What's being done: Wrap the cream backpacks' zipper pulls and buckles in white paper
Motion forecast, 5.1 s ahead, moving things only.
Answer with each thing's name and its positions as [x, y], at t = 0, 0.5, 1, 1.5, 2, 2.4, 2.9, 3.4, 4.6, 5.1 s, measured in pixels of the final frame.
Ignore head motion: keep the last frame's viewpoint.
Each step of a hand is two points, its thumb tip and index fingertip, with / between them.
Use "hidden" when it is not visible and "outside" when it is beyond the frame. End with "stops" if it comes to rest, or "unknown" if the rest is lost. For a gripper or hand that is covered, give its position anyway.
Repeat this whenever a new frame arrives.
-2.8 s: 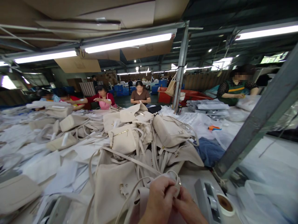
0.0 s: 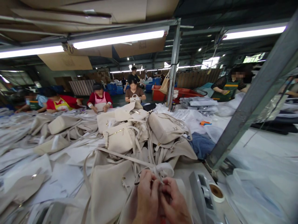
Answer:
cream backpack with front flap and buckle strap: [159, 205] [163, 204] [165, 207] [153, 203] [149, 199] [148, 202] [145, 207] outside outside outside
white wrapping paper sheet: hidden hidden hidden [190, 219] [190, 219] [190, 219] [190, 219] outside [172, 217] hidden
left hand: [155, 181]/[157, 187] [166, 185]/[164, 189] [166, 178]/[165, 184] [148, 171]/[146, 177] [124, 168]/[122, 172] unknown
right hand: [160, 190]/[161, 184] [171, 200]/[176, 198] outside outside [219, 189]/[222, 192] unknown

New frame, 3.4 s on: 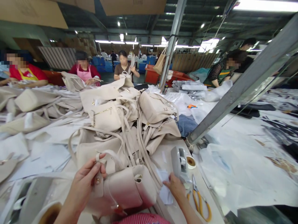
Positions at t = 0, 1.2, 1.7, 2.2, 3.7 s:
cream backpack with front flap and buckle strap: [122, 192] [104, 203] [95, 199] [87, 196] [86, 191]
white wrapping paper sheet: [165, 187] [153, 184] hidden hidden [81, 192]
left hand: [101, 162]/[104, 155] [101, 159]/[101, 163] unknown
right hand: [166, 181]/[169, 179] [163, 171]/[161, 169] unknown

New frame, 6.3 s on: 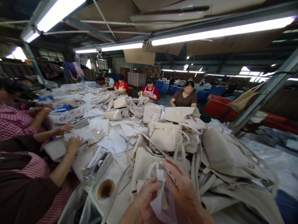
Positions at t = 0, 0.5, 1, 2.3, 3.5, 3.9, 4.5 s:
cream backpack with front flap and buckle strap: [156, 199] [163, 205] [158, 204] [161, 206] [162, 202] [162, 199] [160, 204]
white wrapping paper sheet: [163, 199] [167, 194] [160, 201] [168, 200] [176, 197] [168, 200] [156, 203]
left hand: [164, 184]/[164, 178] [164, 179]/[166, 176] [161, 195]/[161, 187] [166, 187]/[164, 182] [169, 185]/[168, 184] [163, 174]/[163, 175] [158, 182]/[158, 185]

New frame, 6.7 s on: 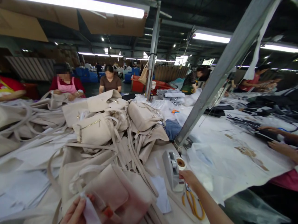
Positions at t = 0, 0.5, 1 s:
cream backpack with front flap and buckle strap: hidden [115, 195] [88, 209]
white wrapping paper sheet: hidden [93, 211] [86, 215]

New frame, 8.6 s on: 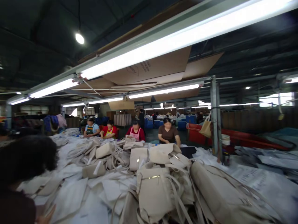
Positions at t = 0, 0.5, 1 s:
left hand: [166, 218]/[167, 215] outside outside

